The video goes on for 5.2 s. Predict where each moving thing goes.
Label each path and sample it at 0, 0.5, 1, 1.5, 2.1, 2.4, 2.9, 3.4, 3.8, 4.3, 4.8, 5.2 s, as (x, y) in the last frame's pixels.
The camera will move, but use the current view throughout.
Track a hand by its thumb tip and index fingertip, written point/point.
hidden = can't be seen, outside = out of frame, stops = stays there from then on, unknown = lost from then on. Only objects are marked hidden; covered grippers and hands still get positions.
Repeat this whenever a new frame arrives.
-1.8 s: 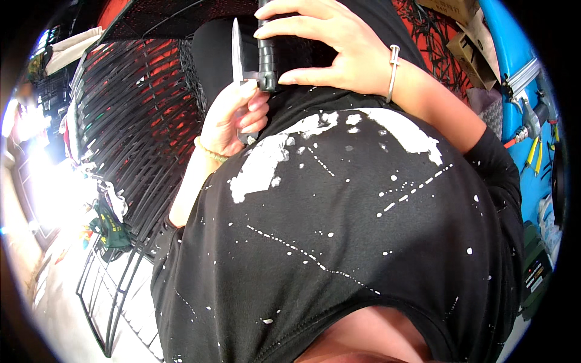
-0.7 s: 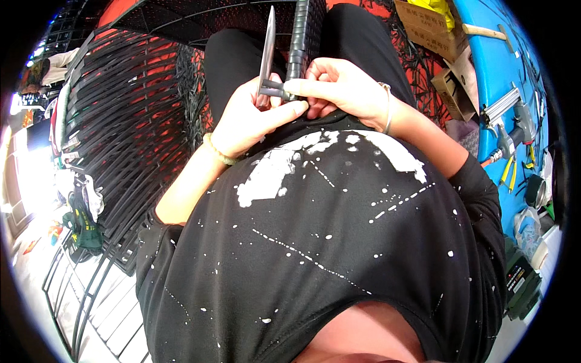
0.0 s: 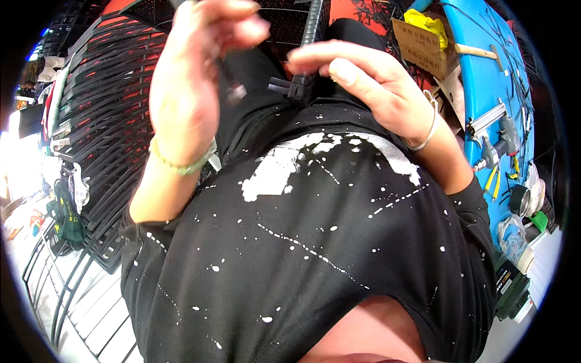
pointed metal weaving tool: (216, 56) (338, 48) (356, 100) (359, 98) (358, 94) (357, 96) (353, 94) (346, 82) (349, 88) (390, 71) (368, 70) (383, 68)
left hand: (198, 20)/(257, 13) (301, 57)/(302, 23) (284, 106)/(278, 76) (289, 108)/(281, 81) (290, 109)/(283, 80) (289, 109)/(283, 80) (287, 109)/(281, 80) (286, 107)/(282, 78) (285, 100)/(286, 81) (284, 90)/(291, 88) (290, 76)/(296, 83) (294, 90)/(307, 86)
right hand: (325, 72)/(306, 65) (357, 63)/(338, 74) (375, 100)/(376, 103) (381, 98)/(383, 96) (378, 91)/(381, 90) (374, 94)/(377, 96) (381, 98)/(384, 91) (361, 81)/(365, 81) (362, 90)/(360, 88) (398, 77)/(396, 79) (379, 82)/(374, 90) (390, 80)/(382, 88)

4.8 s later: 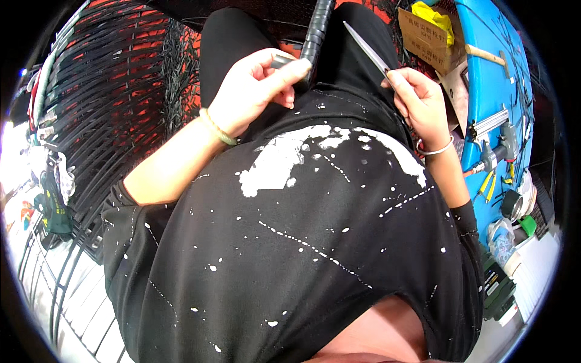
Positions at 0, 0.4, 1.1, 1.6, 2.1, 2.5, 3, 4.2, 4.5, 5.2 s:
pointed metal weaving tool: (379, 64) (395, 63) (359, 37) (367, 32) (371, 27) (483, 57) (500, 78) hidden hidden hidden
left hand: (294, 63)/(300, 70) (298, 79)/(311, 75) (319, 124)/(328, 94) (320, 118)/(335, 93) (303, 96)/(316, 85) (291, 78)/(305, 80) (289, 81)/(303, 79) (297, 86)/(310, 89) (298, 86)/(311, 89) (302, 103)/(323, 74)
right hand: (390, 78)/(384, 85) (402, 77)/(392, 84) (346, 85)/(361, 65) (351, 84)/(357, 78) (365, 64)/(359, 77) (481, 65)/(481, 55) (497, 91)/(502, 84) (369, 97)/(325, 73) (370, 100)/(330, 80) (366, 87)/(320, 60)

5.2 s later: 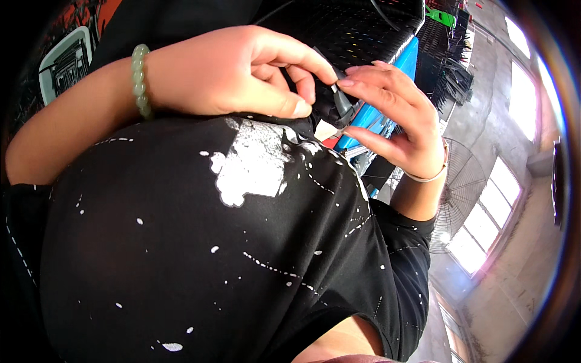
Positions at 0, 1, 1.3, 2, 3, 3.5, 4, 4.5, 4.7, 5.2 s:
left hand: (298, 108)/(324, 87) (322, 133)/(324, 129) (301, 100)/(317, 76) (302, 106)/(310, 88) (304, 104)/(308, 87) unknown
right hand: (356, 129)/(349, 85) (351, 132)/(338, 96) (353, 125)/(346, 96) (362, 120)/(345, 95) (358, 114)/(355, 99) (358, 114)/(355, 100) (354, 116)/(350, 101) (364, 105)/(352, 87) (359, 109)/(352, 95) (364, 107)/(357, 96)

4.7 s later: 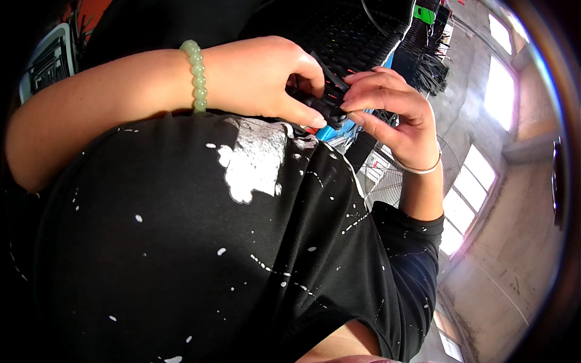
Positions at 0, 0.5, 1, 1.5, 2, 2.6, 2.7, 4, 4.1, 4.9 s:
left hand: (313, 122)/(310, 98) (321, 112)/(316, 98) (325, 109)/(328, 101) (327, 102)/(327, 97) (309, 114)/(312, 94) (303, 114)/(309, 99) (303, 112)/(309, 98) (304, 97)/(304, 92) (303, 91)/(302, 86) (309, 47)/(299, 49)
right hand: (357, 119)/(352, 107) (360, 116)/(356, 107) (360, 116)/(357, 106) (361, 118)/(356, 106) (348, 135)/(350, 105) (343, 138)/(339, 115) (345, 135)/(342, 113) (339, 136)/(344, 105) (345, 132)/(354, 100) (343, 159)/(340, 163)

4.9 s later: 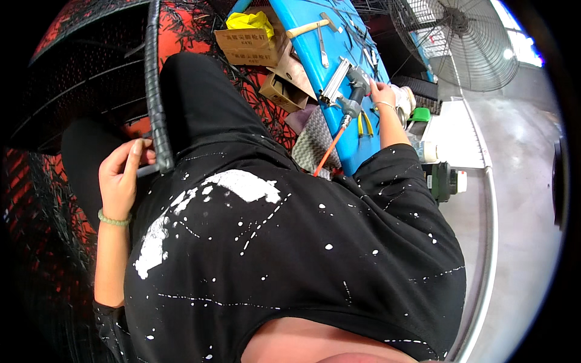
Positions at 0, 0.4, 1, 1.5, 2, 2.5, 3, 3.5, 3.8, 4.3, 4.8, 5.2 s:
pointed metal weaving tool: (322, 45) (322, 45) (314, 3) (128, 121) (119, 210) stops
left hand: (139, 147)/(147, 144) (75, 169)/(90, 164) (55, 175)/(60, 149) (36, 211)/(34, 182) (124, 204)/(122, 191) (126, 204)/(121, 190) (128, 201)/(123, 190) (126, 199)/(120, 188) (131, 203)/(124, 193) (129, 197)/(122, 189) (126, 199)/(121, 193) (130, 202)/(123, 196)
right hand: (369, 81)/(374, 85) (323, 45)/(334, 49) (319, 15)/(321, 22) (130, 108)/(127, 102) (144, 129)/(153, 141) (144, 132)/(152, 142) (143, 133)/(153, 144) (145, 133)/(154, 146) (145, 133)/(153, 147) (143, 137)/(151, 145) (152, 135)/(156, 147) (148, 135)/(154, 147)

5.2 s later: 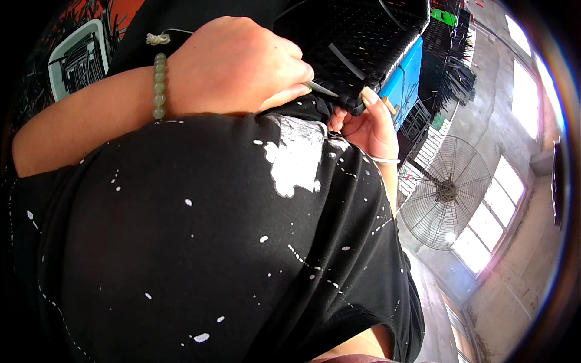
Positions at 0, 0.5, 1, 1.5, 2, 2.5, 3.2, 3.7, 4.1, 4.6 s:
pointed metal weaving tool: (271, 68) (274, 65) (275, 58) (270, 78) (274, 82) (284, 64) (265, 81) (275, 84) (295, 52) (307, 62)
left hand: (291, 88)/(291, 75) (299, 90)/(293, 78) (313, 82)/(303, 72) (301, 87)/(287, 81) (303, 92)/(287, 86) (313, 71)/(312, 59) (297, 95)/(310, 82) (308, 94)/(316, 84) (326, 65)/(320, 56) (338, 78)/(339, 73)
right hand: (363, 91)/(349, 96) (366, 90)/(351, 92) (359, 92)/(343, 90) (368, 90)/(348, 96) (365, 88)/(346, 92) (366, 89)/(346, 90) (364, 86)/(348, 89) (363, 87)/(345, 84) (371, 84)/(349, 82) (370, 84)/(342, 78)

